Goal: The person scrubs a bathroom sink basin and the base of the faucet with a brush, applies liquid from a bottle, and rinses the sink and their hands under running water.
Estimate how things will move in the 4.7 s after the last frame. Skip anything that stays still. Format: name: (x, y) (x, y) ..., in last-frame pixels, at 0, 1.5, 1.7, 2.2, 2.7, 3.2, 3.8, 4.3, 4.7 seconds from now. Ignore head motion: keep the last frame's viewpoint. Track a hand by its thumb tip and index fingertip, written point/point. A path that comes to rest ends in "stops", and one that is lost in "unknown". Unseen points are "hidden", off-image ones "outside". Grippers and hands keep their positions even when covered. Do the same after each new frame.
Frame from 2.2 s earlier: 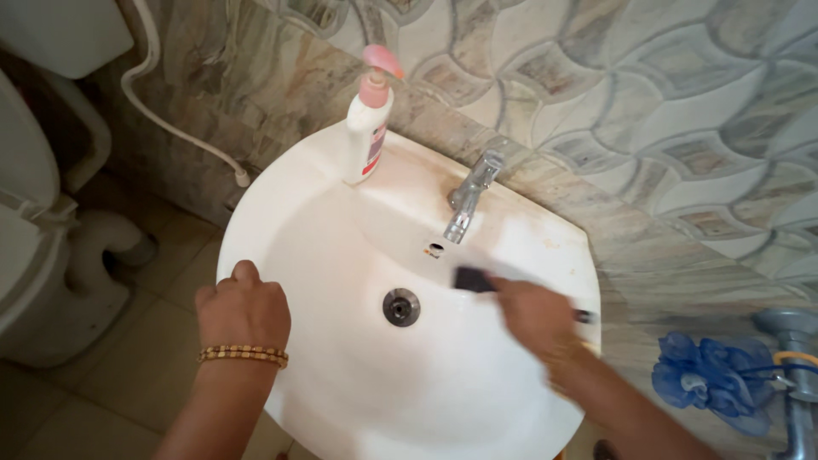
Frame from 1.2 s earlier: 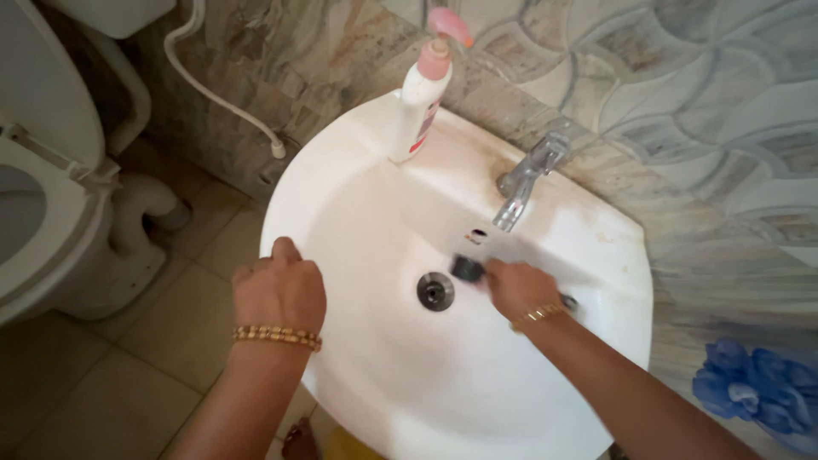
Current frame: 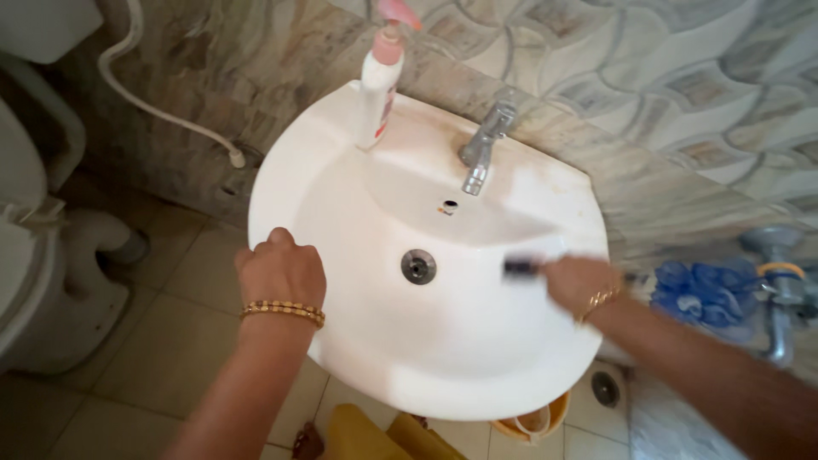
black scrub brush with pink bristles: (524, 268) (461, 354) (540, 299) (517, 360) (509, 373) (468, 373) (503, 382) (438, 374) (454, 387)
left hand: (301, 263)/(297, 275) (299, 271)/(290, 285) (300, 270)/(292, 284) (304, 266)/(287, 274) (287, 260)/(266, 260) (286, 260)/(276, 264) (284, 262)/(281, 264) (289, 263)/(282, 263) (344, 308)/(330, 284)
right hand: (559, 275)/(543, 277) (496, 360)/(481, 349) (558, 319)/(551, 322) (535, 359)/(519, 357) (529, 383)/(499, 365) (509, 395)/(482, 370) (542, 392)/(510, 375) (478, 382)/(452, 365) (498, 420)/(481, 393)

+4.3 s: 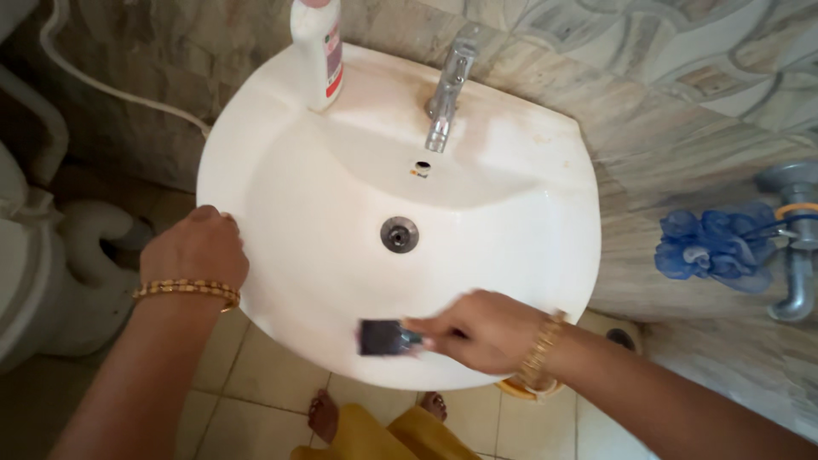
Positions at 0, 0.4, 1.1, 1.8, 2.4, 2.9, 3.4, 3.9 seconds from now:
black scrub brush with pink bristles: (387, 337) (414, 350) (549, 323) (536, 133) (562, 147) (500, 139) (503, 142) (504, 130)
left hand: (232, 235)/(229, 235) (292, 277)/(281, 253) (453, 371)/(446, 369) (429, 348)/(420, 351) (368, 333)/(367, 334) (324, 304)/(328, 290) (327, 302)/(330, 285) (353, 238)/(350, 214)
right hand: (428, 343)/(403, 327) (458, 379)/(445, 354) (600, 329)/(592, 320) (555, 155)/(549, 148) (576, 163)/(569, 151) (518, 153)/(514, 172) (506, 161)/(506, 168) (506, 148)/(500, 159)

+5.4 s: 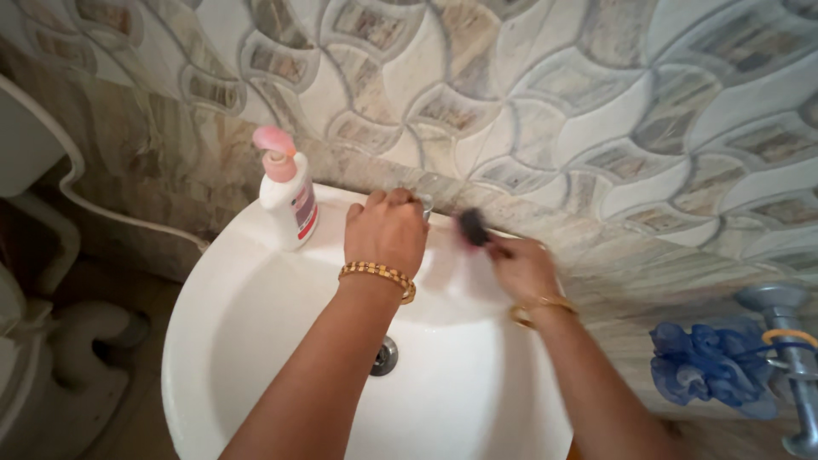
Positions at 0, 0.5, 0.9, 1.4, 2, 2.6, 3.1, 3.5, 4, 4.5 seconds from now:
black scrub brush with pink bristles: (474, 230) (453, 247) (470, 244) (449, 244) (466, 268) (427, 312) (503, 282) (504, 271) (496, 280) (479, 283)
left hand: (424, 228)/(413, 218) (409, 222)/(409, 221) (425, 242)/(409, 226) (419, 247)/(408, 229) (408, 236)/(408, 235) (407, 233)/(406, 230) (405, 231)/(403, 229) (403, 229)/(403, 228) (410, 235)/(406, 229) (406, 231)/(404, 216)
right hand: (486, 246)/(491, 246) (476, 263)/(475, 255) (489, 264)/(491, 255) (475, 264)/(475, 254) (481, 287)/(479, 279) (450, 331)/(444, 317) (511, 309)/(514, 314) (517, 284)/(518, 299) (523, 293)/(528, 305) (518, 304)/(512, 300)

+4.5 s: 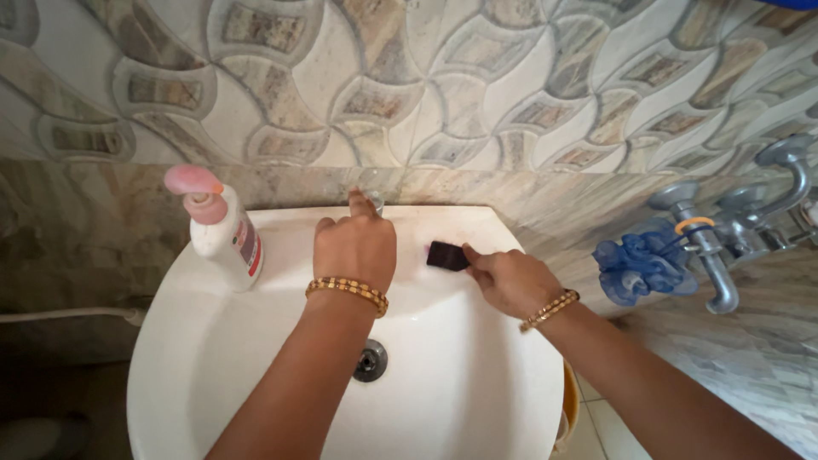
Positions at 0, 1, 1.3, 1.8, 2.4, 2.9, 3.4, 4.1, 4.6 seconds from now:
black scrub brush with pink bristles: (450, 257) (524, 271) (507, 257) (472, 266) (552, 309) (517, 257) (500, 229) (499, 227) (519, 247)
right hand: (491, 265)/(484, 262) (537, 287)/(536, 267) (521, 272)/(517, 259) (499, 283)/(493, 270) (570, 334)/(559, 313) (535, 274)/(528, 270) (516, 251)/(512, 244) (514, 248)/(514, 236) (532, 269)/(528, 253)

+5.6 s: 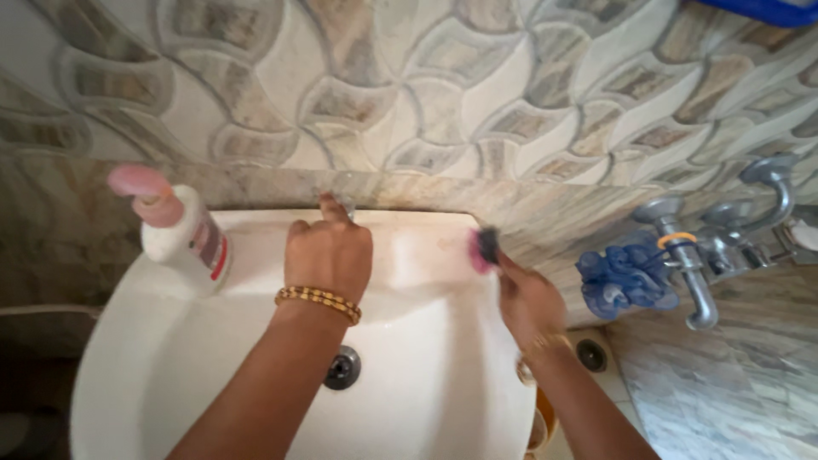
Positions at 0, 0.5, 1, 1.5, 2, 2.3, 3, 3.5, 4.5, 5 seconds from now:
black scrub brush with pink bristles: (488, 248) (513, 261) (450, 266) (456, 224) (453, 227) (426, 256) (439, 257) (469, 230) (449, 249) (448, 240)
right hand: (503, 273)/(497, 253) (520, 283)/(517, 274) (457, 293)/(460, 273) (464, 246)/(463, 244) (463, 246)/(464, 225) (445, 275)/(437, 243) (452, 271)/(464, 269) (478, 239)/(480, 244) (462, 261)/(477, 266) (463, 254)/(464, 243)

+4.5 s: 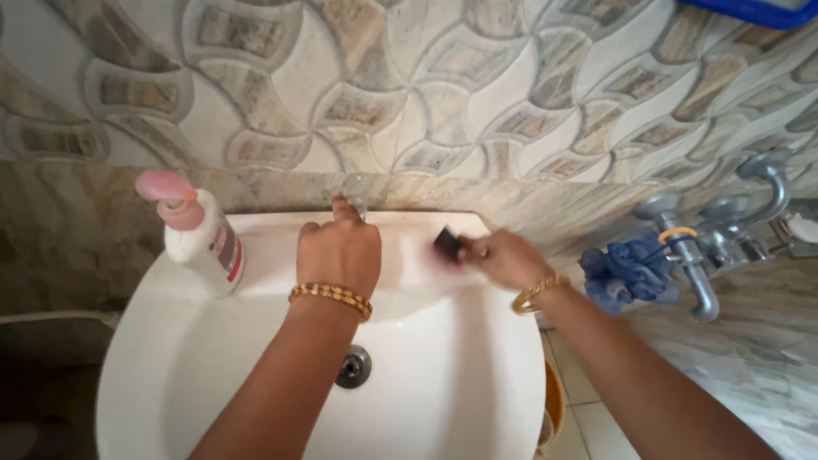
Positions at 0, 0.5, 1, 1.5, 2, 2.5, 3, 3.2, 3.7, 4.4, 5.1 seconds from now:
black scrub brush with pink bristles: (451, 247) (451, 236) (442, 248) (457, 236) (458, 235) (451, 242) (433, 264) (449, 248) (448, 246) (463, 240) (452, 243)
right hand: (464, 258)/(479, 263) (466, 250)/(467, 239) (456, 261)/(459, 264) (465, 242)/(466, 247) (470, 242)/(468, 231) (470, 251)/(459, 252) (463, 273)/(446, 267) (466, 255)/(465, 261) (464, 258)/(470, 263) (471, 243)/(472, 237) (465, 252)/(461, 240)

